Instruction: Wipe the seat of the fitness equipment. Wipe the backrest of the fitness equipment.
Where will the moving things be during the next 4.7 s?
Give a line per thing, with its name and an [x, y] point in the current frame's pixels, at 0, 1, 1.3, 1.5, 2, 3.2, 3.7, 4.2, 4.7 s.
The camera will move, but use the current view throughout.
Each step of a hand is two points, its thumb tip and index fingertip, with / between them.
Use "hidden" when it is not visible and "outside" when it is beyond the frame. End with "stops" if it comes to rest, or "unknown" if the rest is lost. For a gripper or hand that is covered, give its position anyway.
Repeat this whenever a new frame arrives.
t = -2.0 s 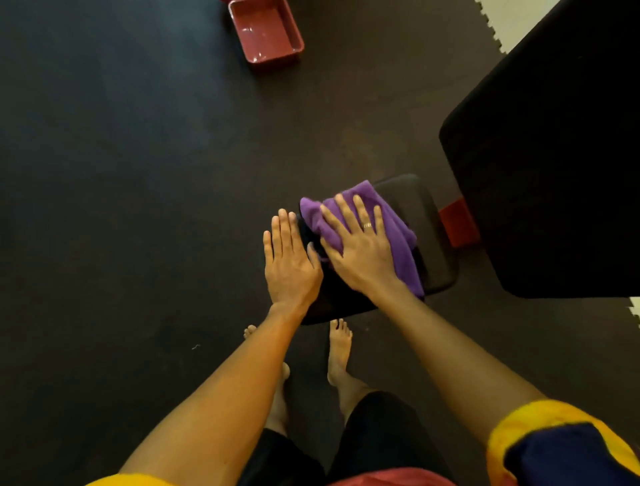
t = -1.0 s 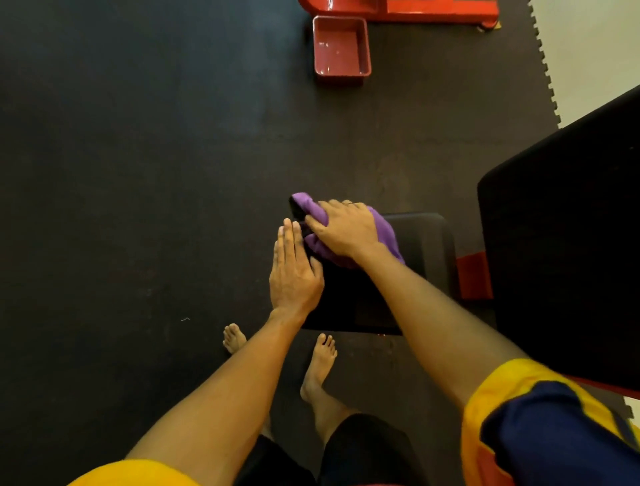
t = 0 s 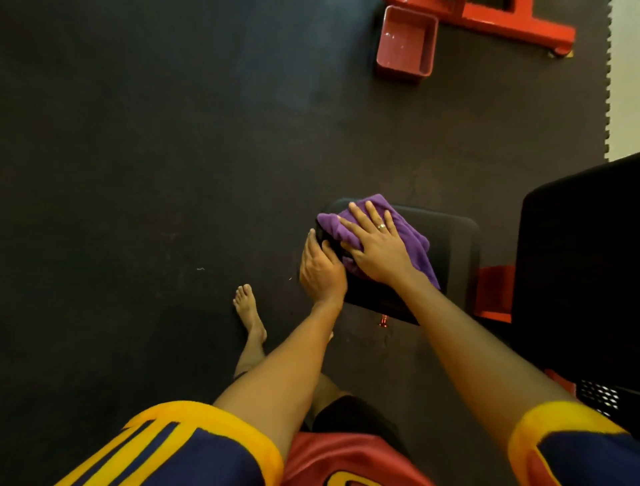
purple towel: [382, 238] [362, 207] [369, 214] [362, 233] [352, 244] [262, 209] [391, 14] outside outside
left hand: [324, 243]/[311, 232] [316, 241]/[316, 233] [313, 237]/[314, 226] [307, 243]/[320, 247] [284, 245]/[295, 245] [248, 202]/[254, 172] outside outside outside
right hand: [345, 245]/[342, 214] [311, 211]/[320, 207] [329, 206]/[337, 191] [314, 250]/[317, 224] [297, 259]/[304, 237] [292, 198]/[328, 185] outside outside outside

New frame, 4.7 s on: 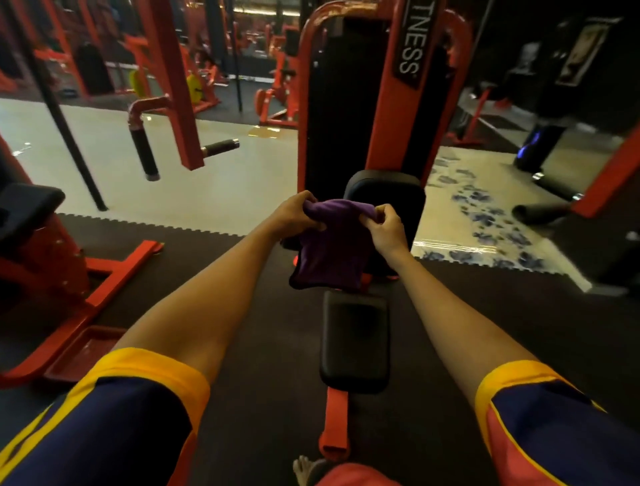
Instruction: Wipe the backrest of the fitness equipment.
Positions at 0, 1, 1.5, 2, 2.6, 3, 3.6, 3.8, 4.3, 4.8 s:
purple towel: [333, 243] [379, 193] [395, 193] [392, 197] [395, 195] [389, 194] [422, 207] [423, 192] [430, 207] [408, 215]
left hand: [322, 227]/[316, 206] [370, 161]/[377, 171] [367, 165]/[380, 170] [365, 165]/[381, 168] [367, 167]/[383, 169] [376, 169]/[390, 170] [392, 174]/[409, 173] [392, 175]/[408, 175] [392, 177]/[409, 176] [394, 182]/[413, 179]
right hand: [361, 213]/[369, 214] [403, 168]/[411, 163] [389, 170]/[409, 171] [396, 174]/[415, 176] [404, 171]/[421, 177] [393, 177]/[417, 181] [437, 186]/[431, 199] [434, 180]/[434, 189] [437, 199]/[443, 210] [411, 201]/[426, 217]

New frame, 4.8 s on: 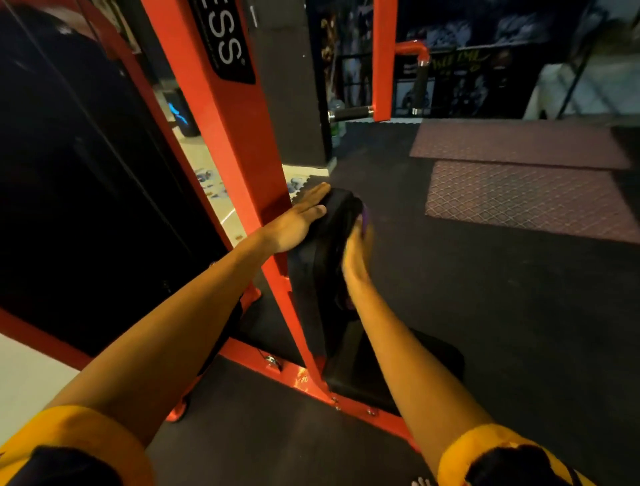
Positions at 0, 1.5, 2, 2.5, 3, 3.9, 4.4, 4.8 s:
purple towel: [358, 228] [343, 279] [357, 272] [366, 267] [366, 246] [371, 277] [351, 294] [349, 302]
left hand: [319, 214]/[321, 194] [312, 218]/[322, 199] [330, 208]/[336, 183] [350, 201]/[349, 181] [348, 200]/[348, 182] [349, 205]/[350, 179] [334, 238]/[342, 210] [331, 253]/[337, 229]
right hand: [360, 212]/[366, 214] [347, 262]/[355, 250] [348, 262]/[361, 258] [353, 257]/[366, 249] [367, 225]/[359, 229] [353, 259]/[363, 254] [335, 291]/[353, 280] [314, 295]/[344, 278]

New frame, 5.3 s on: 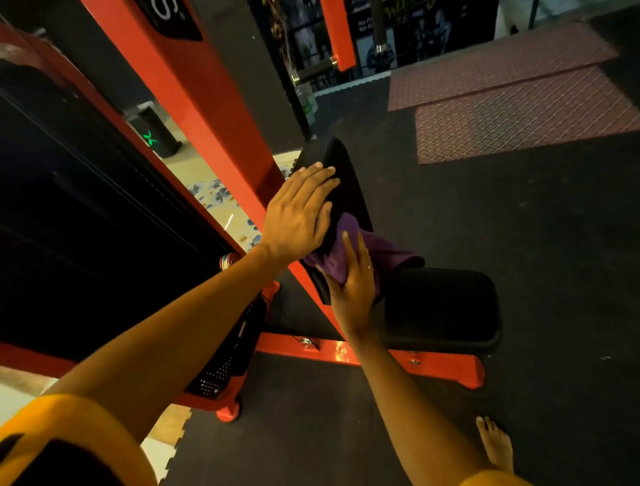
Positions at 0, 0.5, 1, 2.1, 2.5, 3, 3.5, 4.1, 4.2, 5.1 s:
purple towel: [358, 256] [359, 259] [369, 253] [382, 253] [380, 235] [372, 231] [368, 221] [378, 232] [380, 252] [374, 299]
left hand: [327, 194]/[330, 175] [326, 192]/[331, 176] [327, 194]/[331, 179] [360, 209]/[357, 172] [365, 208]/[361, 170] [367, 208]/[363, 170] [368, 207]/[364, 171] [363, 216]/[363, 181] [362, 219]/[364, 186] [357, 245]/[361, 211]
right hand: [321, 261]/[348, 231] [323, 266]/[348, 235] [340, 243]/[355, 220] [358, 245]/[368, 226] [365, 216]/[368, 210] [369, 212]/[366, 219] [366, 201]/[359, 211] [372, 213]/[372, 218] [366, 231]/[372, 234] [359, 270]/[369, 275]

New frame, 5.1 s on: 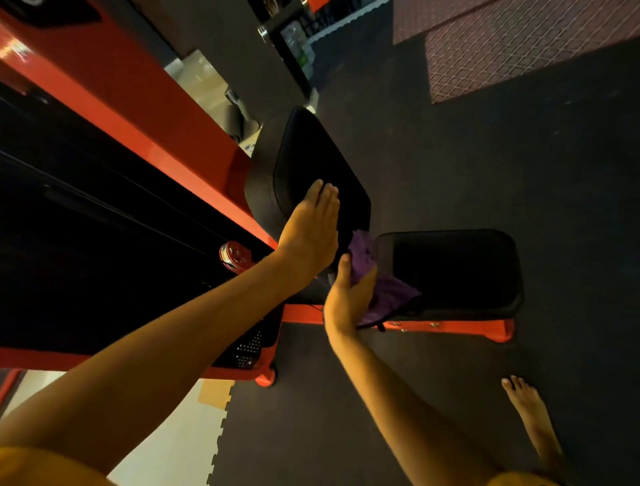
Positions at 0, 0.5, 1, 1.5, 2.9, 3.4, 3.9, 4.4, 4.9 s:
purple towel: [370, 283] [339, 290] [372, 278] [377, 243] [372, 210] [367, 210] [381, 221] [419, 209] [489, 135]
right hand: [347, 255]/[365, 255] [324, 274]/[361, 275] [372, 270]/[377, 264] [375, 234]/[374, 232] [366, 191]/[363, 196] [359, 180]/[354, 189] [372, 185]/[365, 193] [402, 198]/[399, 186] [492, 95]/[488, 95]

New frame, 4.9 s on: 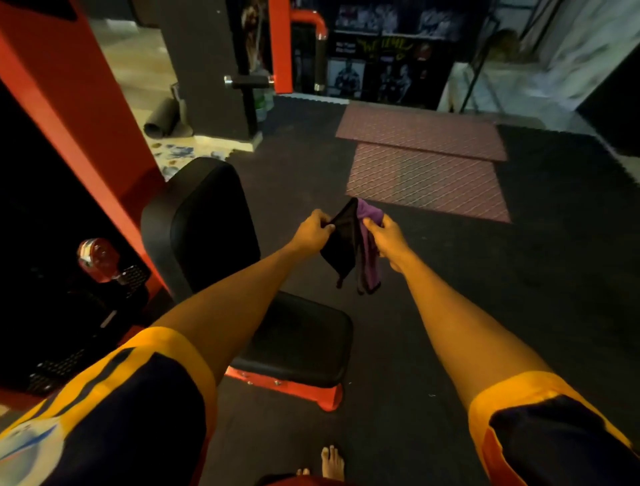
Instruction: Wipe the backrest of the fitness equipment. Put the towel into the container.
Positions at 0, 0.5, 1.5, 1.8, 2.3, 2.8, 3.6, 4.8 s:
purple towel: [355, 245] [415, 264] outside outside outside hidden hidden outside
left hand: [331, 227]/[327, 225] [414, 290]/[399, 270] outside outside outside unknown
right hand: [364, 220]/[364, 218] [428, 226]/[430, 228] outside outside unknown

